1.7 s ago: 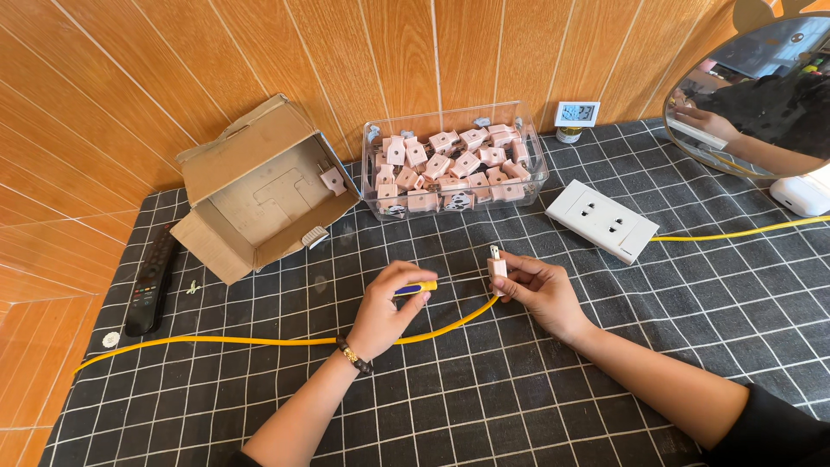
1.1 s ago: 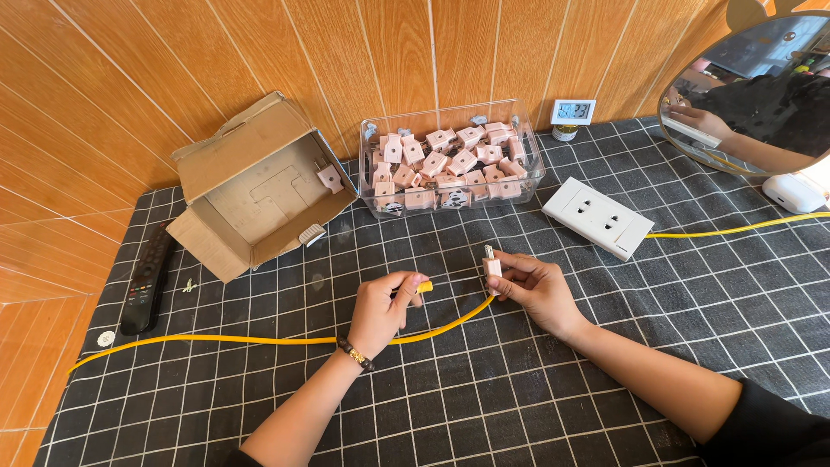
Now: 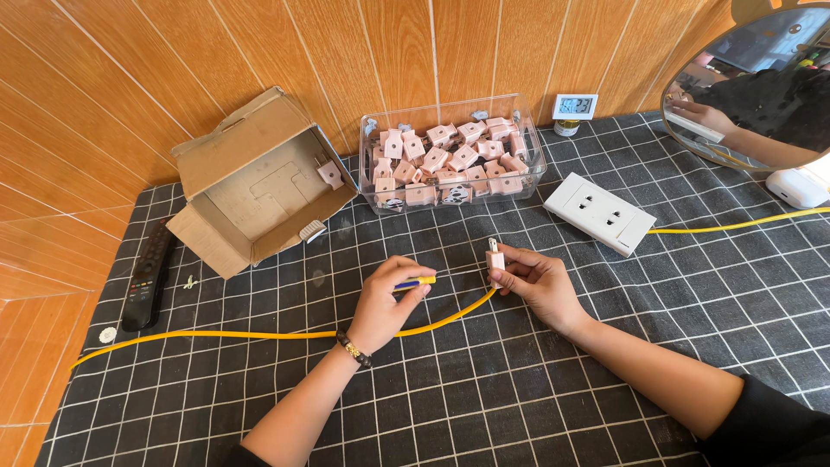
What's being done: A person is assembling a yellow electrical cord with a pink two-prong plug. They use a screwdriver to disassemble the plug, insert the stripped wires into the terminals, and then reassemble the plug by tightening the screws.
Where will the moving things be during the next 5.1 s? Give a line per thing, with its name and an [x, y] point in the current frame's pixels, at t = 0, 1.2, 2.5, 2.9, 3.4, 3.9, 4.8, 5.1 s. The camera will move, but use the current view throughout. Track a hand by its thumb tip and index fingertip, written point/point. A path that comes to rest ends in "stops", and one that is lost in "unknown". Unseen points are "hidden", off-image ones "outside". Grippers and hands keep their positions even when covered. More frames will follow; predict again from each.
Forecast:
yellow and blue screwdriver: [428, 280] [424, 279] [439, 314] [435, 314] [437, 320] stops
pink plug shell half: [499, 262] [503, 259] [509, 247] [520, 236] [538, 225] stops
pink plug shell half: [492, 262] [495, 258] [478, 264] [478, 264] [475, 253] [485, 242] [500, 253] [498, 252]
left hand: [426, 284]/[434, 270] [413, 272]/[423, 274] [441, 317]/[443, 306] stops
right hand: [489, 275]/[491, 246] [491, 271]/[496, 241] [507, 260]/[501, 233] [519, 247]/[516, 217] [499, 278]/[489, 264] [504, 270]/[497, 258] [533, 267]/[522, 275] [511, 278]/[500, 270]

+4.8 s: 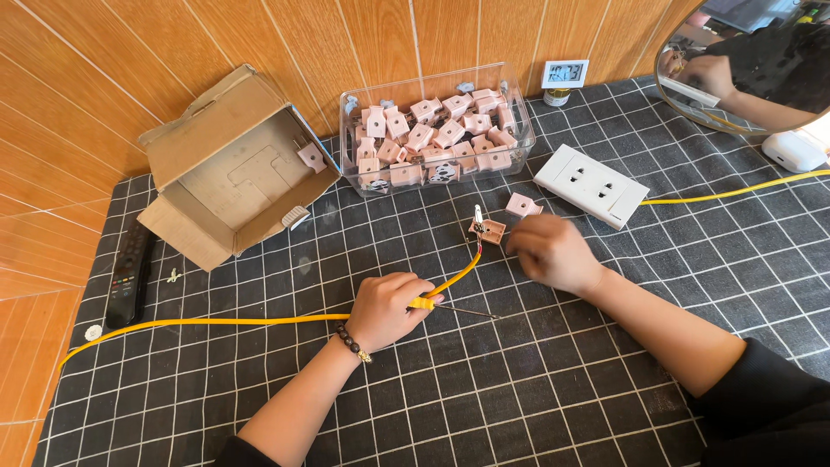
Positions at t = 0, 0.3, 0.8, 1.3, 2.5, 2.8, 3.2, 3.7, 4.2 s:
yellow and blue screwdriver: [425, 304] [426, 303] [425, 303] [425, 303] [430, 311] [432, 311] [428, 276] [423, 266] [424, 266]
pink plug shell half: [489, 231] [487, 230] [496, 200] stops
metal plug prong: [477, 217] [477, 217] [477, 217] [477, 217] [492, 237] stops
metal plug prong: [480, 214] [480, 214] [480, 214] [480, 214] [495, 239] [494, 238] [493, 250] stops
left hand: [431, 303]/[434, 291] [430, 302]/[433, 291] [431, 300]/[432, 289] [432, 298]/[431, 289] [435, 308]/[436, 300] [435, 312]/[439, 299] [429, 283]/[432, 267] [419, 274]/[432, 261] [418, 266]/[426, 254]
right hand: [523, 244]/[512, 252] [500, 256]/[489, 248] [518, 249]/[505, 255] [498, 263]/[481, 261] [504, 224]/[490, 225] [493, 246]/[489, 235] [494, 239]/[491, 235] [493, 241]/[491, 237] [490, 244]/[490, 239]

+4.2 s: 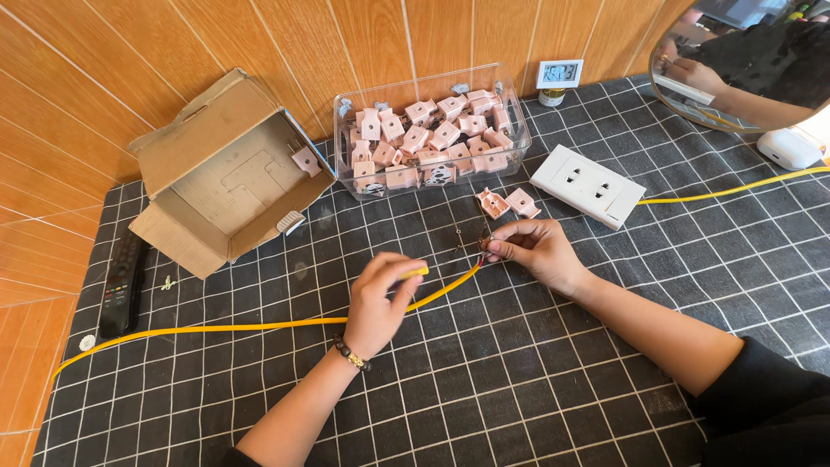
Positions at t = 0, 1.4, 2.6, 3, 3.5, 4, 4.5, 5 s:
yellow and blue screwdriver: [421, 271] [436, 306] [424, 282] [420, 273] [422, 274] [420, 273] [422, 273] [432, 304]
metal plug prong: [489, 256] [471, 252] [494, 238] [492, 242] [488, 245] [487, 246] [488, 244] [494, 242]
left hand: [416, 272]/[423, 258] [435, 307]/[437, 300] [428, 289]/[430, 274] [419, 275]/[423, 265] [415, 276]/[426, 267] [420, 272]/[425, 263] [420, 276]/[427, 261] [441, 307]/[436, 297]

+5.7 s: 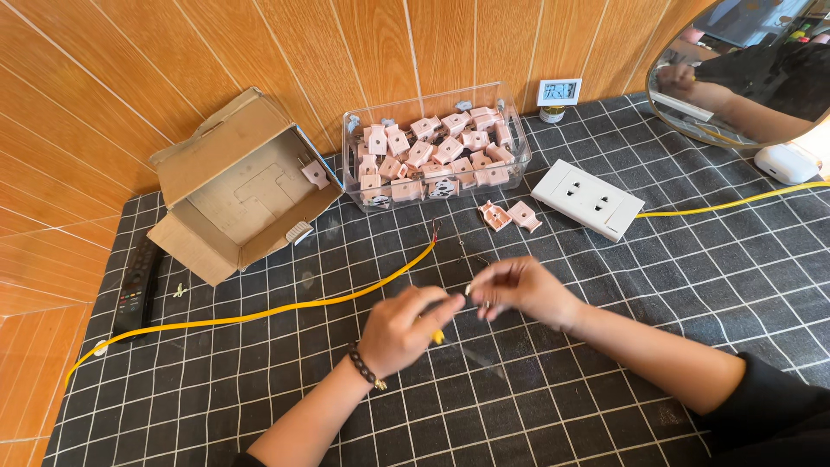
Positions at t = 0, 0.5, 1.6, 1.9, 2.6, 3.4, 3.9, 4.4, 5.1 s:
yellow and blue screwdriver: [437, 336] [437, 343] [421, 334] [429, 346] [436, 339] [436, 292] [437, 297] [444, 301] [438, 295]
pink plug shell half: [523, 215] [523, 215] [480, 297] [477, 314] [472, 312] [505, 258] [504, 260] stops
metal plug prong: [468, 291] [467, 324] [454, 302] [465, 316] [460, 306] [492, 249] stops
left hand: [443, 311]/[459, 301] [446, 316]/[455, 316] [441, 306]/[447, 301] [449, 314]/[455, 313] [444, 310]/[456, 306] [430, 304]/[428, 294] [429, 304]/[428, 300] [443, 308]/[446, 303] [441, 302]/[441, 292]
right hand: [474, 296]/[469, 292] [491, 262]/[489, 244] [470, 310]/[457, 304] [465, 336]/[458, 331] [464, 318]/[454, 314] [491, 262]/[490, 247] [493, 266]/[489, 246] [493, 267]/[494, 253] [491, 268]/[492, 257]

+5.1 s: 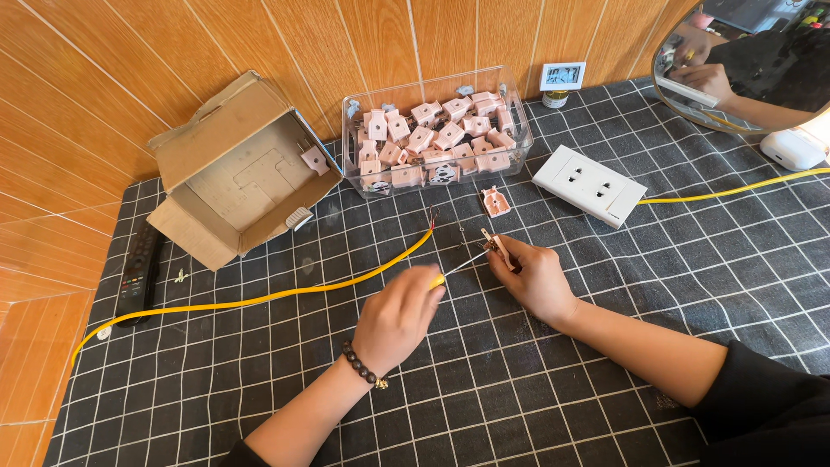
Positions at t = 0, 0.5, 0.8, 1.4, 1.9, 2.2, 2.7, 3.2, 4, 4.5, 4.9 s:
yellow and blue screwdriver: [438, 280] [436, 281] [441, 283] [431, 273] [423, 264] [420, 280] [430, 283] [431, 297] [439, 303] [439, 306] [436, 271]
pink plug shell half: [502, 252] [501, 254] [502, 252] [509, 239] [512, 235] [512, 238] [495, 262] [478, 285] [478, 304] [476, 294] [502, 239]
metal plug prong: [488, 249] [488, 249] [488, 249] [488, 249] [488, 249] [490, 249] [468, 274] [453, 292] [461, 290] [461, 283] [493, 226]
metal plug prong: [488, 237] [486, 239] [487, 239] [494, 227] [503, 218] [503, 220] [488, 242] [469, 264] [468, 287] [469, 277] [503, 224]
left hand: [442, 288]/[442, 277] [434, 289]/[429, 272] [441, 293]/[445, 280] [431, 275]/[433, 258] [428, 270]/[426, 250] [445, 281]/[447, 283] [443, 281]/[448, 265] [438, 292]/[444, 286] [444, 299]/[454, 296] [441, 293]/[454, 285] [434, 282]/[428, 262]
right hand: [492, 254]/[493, 244] [492, 257]/[494, 247] [492, 256]/[493, 245] [493, 245]/[496, 235] [507, 218]/[495, 234] [509, 222]/[494, 237] [491, 247]/[472, 260] [473, 283]/[463, 291] [468, 303]/[468, 317] [468, 297]/[464, 305] [498, 242]/[488, 235]

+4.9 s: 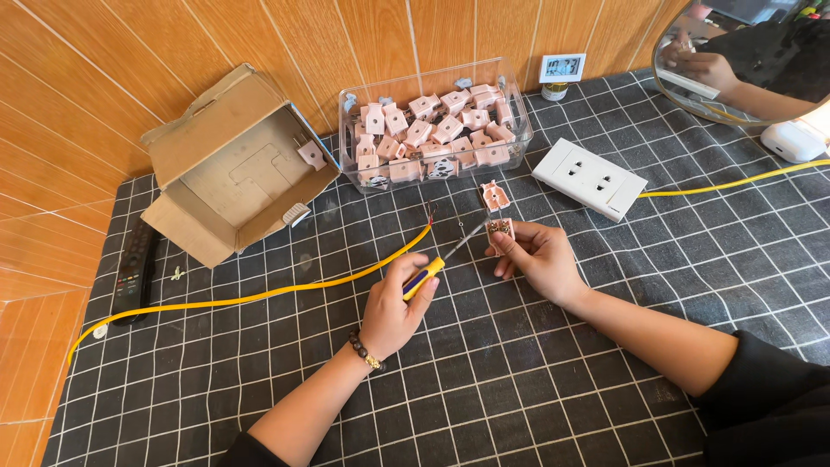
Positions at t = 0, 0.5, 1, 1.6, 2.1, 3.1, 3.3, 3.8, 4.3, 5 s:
yellow and blue screwdriver: [434, 266] [434, 275] [438, 273] [435, 275] [435, 272] [410, 252] stops
pink plug shell half: [501, 233] [502, 234] [504, 235] [503, 238] [500, 240] [491, 243] [480, 271] [485, 269] [484, 264] [475, 278]
pink plug shell half: [494, 196] [494, 196] [494, 196] [494, 196] [494, 196] [481, 210] [467, 248] [466, 294] [436, 259] [454, 281]
metal plug prong: [492, 221] [491, 221] [490, 222] [487, 225] [483, 227] [474, 237] [463, 266] [468, 259] [475, 248] [465, 263]
metal plug prong: [502, 218] [500, 218] [495, 221] [491, 223] [487, 226] [479, 233] [467, 262] [477, 254] [485, 245] [475, 259]
left hand: [433, 277]/[427, 257] [434, 284]/[431, 274] [443, 289]/[439, 266] [439, 286]/[433, 258] [433, 281]/[439, 269] [404, 278]/[418, 254] [411, 274]/[423, 257] [457, 302]/[457, 289] [420, 262]/[427, 263] [456, 298]/[451, 261]
right hand: [496, 236]/[487, 230] [495, 236]/[491, 229] [498, 241]/[499, 236] [495, 244]/[498, 241] [492, 246]/[499, 252] [481, 248]/[485, 248] [476, 281]/[482, 275] [478, 270]/[480, 284] [482, 260]/[465, 259] [465, 273]/[457, 283]

